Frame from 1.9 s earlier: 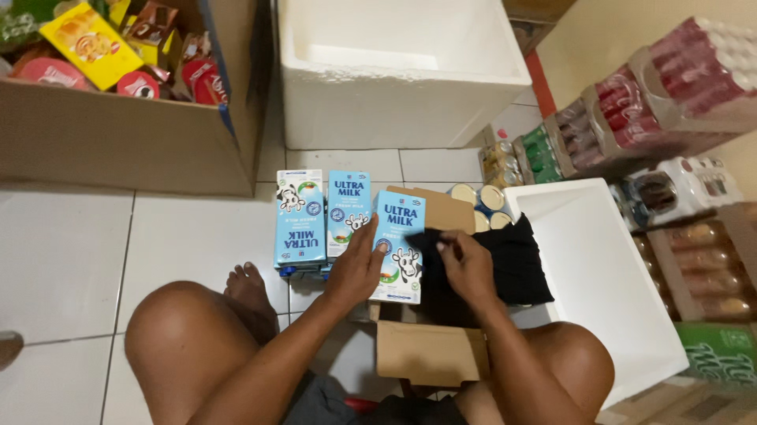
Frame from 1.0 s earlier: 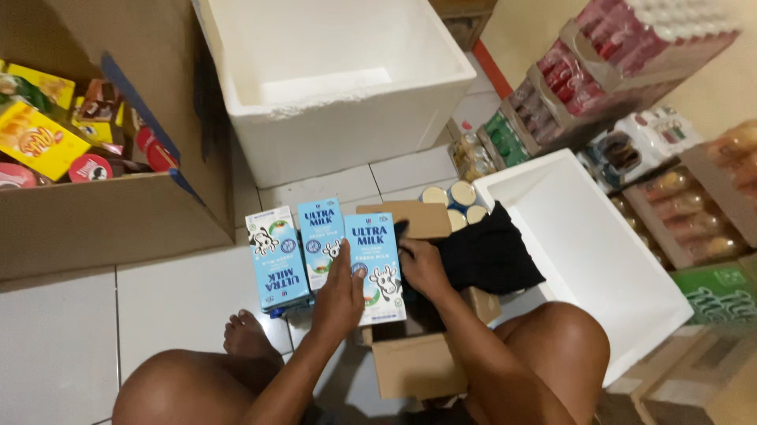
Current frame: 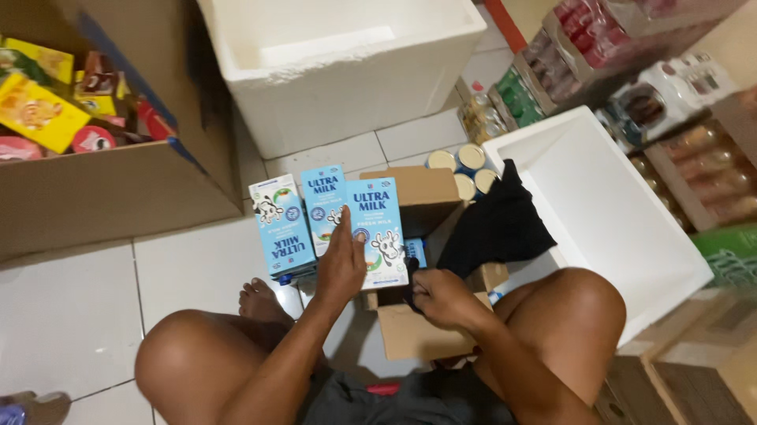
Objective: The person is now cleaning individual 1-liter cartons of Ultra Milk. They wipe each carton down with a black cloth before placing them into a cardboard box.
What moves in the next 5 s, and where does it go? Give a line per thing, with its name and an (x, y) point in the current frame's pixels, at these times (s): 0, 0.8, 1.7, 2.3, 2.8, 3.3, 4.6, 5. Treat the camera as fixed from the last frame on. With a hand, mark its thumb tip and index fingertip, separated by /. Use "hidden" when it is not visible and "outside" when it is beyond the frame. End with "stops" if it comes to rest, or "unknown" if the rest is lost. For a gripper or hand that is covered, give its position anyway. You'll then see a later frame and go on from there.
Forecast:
black cloth: (494, 229) (495, 225) (480, 233) (485, 228) (482, 232) (477, 235) (487, 237) (479, 231)
left hand: (362, 241)/(347, 212) (363, 240)/(348, 211) (363, 240)/(346, 214) (364, 243)/(347, 214) (388, 235)/(348, 206) (367, 231)/(357, 212) (358, 231)/(353, 213) (361, 233)/(349, 209)
right hand: (420, 303)/(422, 303) (399, 189)/(399, 183) (390, 217)/(391, 193) (406, 250)/(397, 246) (410, 239)/(406, 227) (388, 258)/(398, 228) (405, 288)/(404, 288) (373, 217)/(387, 185)

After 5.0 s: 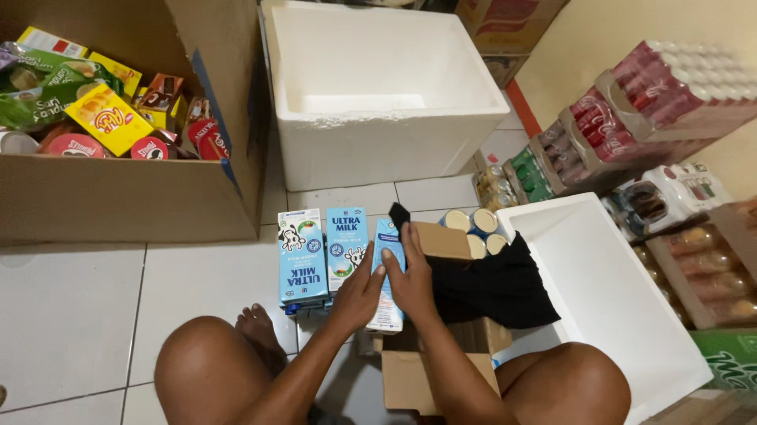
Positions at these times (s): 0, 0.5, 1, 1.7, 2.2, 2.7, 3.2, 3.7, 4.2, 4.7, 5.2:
black cloth: (493, 288) (492, 290) (489, 291) (499, 301) (504, 301) (527, 290) (502, 291) (489, 291) (505, 282) stops
left hand: (385, 271)/(374, 248) (386, 275)/(375, 248) (383, 276)/(373, 250) (386, 277)/(370, 252) (415, 296)/(370, 247) (391, 294)/(362, 243) (382, 275)/(368, 250) (369, 257)/(366, 254) (375, 269)/(366, 254) (380, 268)/(373, 251) (384, 271)/(373, 254)
right hand: (395, 258)/(411, 232) (423, 261)/(407, 250) (407, 287)/(386, 288) (401, 295)/(410, 277) (409, 362)/(399, 343) (465, 278)/(467, 264) (410, 263)/(400, 240) (390, 313)/(381, 307) (400, 235)/(391, 233) (400, 237)/(383, 231) (389, 222)/(386, 234)

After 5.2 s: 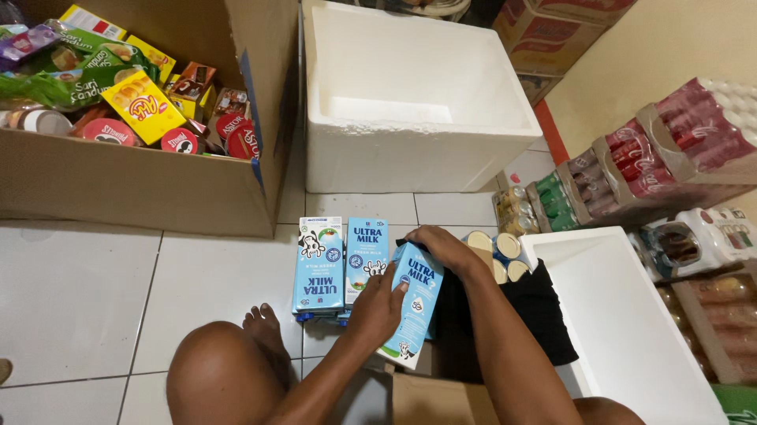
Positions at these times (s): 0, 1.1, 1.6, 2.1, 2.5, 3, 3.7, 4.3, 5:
black cloth: (530, 314) (534, 318) (523, 315) (522, 315) (523, 316) (521, 329) (520, 334) (524, 332) (507, 327)
left hand: (404, 290)/(394, 270) (393, 285)/(384, 272) (392, 284)/(384, 272) (392, 286)/(383, 272) (394, 284)/(386, 273) (390, 284)/(381, 269) (392, 282)/(385, 269) (393, 282)/(389, 272) (374, 267)/(390, 270)
right hand: (413, 239)/(407, 250) (440, 264)/(435, 253) (425, 256)/(422, 256) (416, 253)/(408, 243) (440, 268)/(435, 267) (420, 365)/(418, 370) (420, 371)/(423, 361) (419, 333)/(409, 326) (391, 366)/(384, 366)

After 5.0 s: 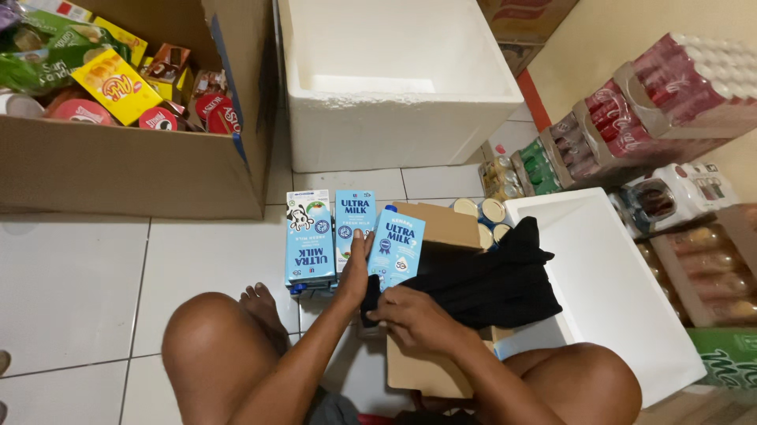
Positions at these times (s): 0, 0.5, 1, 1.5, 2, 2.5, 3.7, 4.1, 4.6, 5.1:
blue Ultra Milk carton: (394, 257) (388, 274) (394, 259) (398, 253) (402, 250) (395, 251) (390, 247) stops
left hand: (360, 230)/(377, 237) (354, 234)/(369, 242) (383, 252)/(374, 236) (386, 250)/(373, 236) (388, 245)/(371, 236) (381, 243)/(373, 235) (373, 235)/(358, 244) (371, 242)/(373, 237) (371, 242)/(373, 235) (371, 233)/(359, 240)
right hand: (382, 325)/(376, 326) (388, 249)/(379, 247) (391, 338)/(390, 337) (405, 331)/(400, 321) (433, 315)/(425, 307) (430, 307)/(418, 298) (427, 272)/(419, 268) (423, 275)/(414, 267) (427, 284)/(420, 278) (433, 286)/(424, 281)

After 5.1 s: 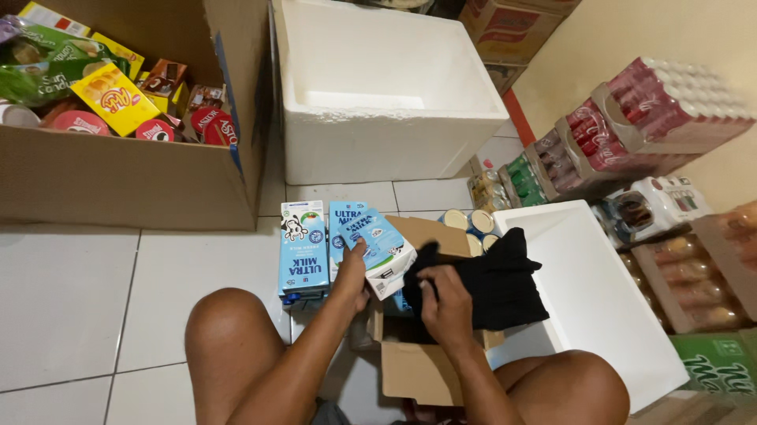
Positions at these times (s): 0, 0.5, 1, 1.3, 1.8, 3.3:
blue Ultra Milk carton: (380, 250) (381, 245) (377, 245) (380, 250) (411, 252) (453, 284)
black cloth: (491, 284) (482, 286) (494, 285) (497, 284) (516, 284) (519, 285)
left hand: (366, 239)/(354, 246) (370, 234)/(353, 240) (369, 233)/(354, 244) (367, 238)/(351, 244) (398, 254)/(388, 227) (431, 316)/(436, 272)
right hand: (427, 288)/(418, 283) (392, 303)/(383, 297) (409, 275)/(401, 271) (432, 268)/(430, 261) (450, 277)/(448, 271) (530, 266)/(526, 261)

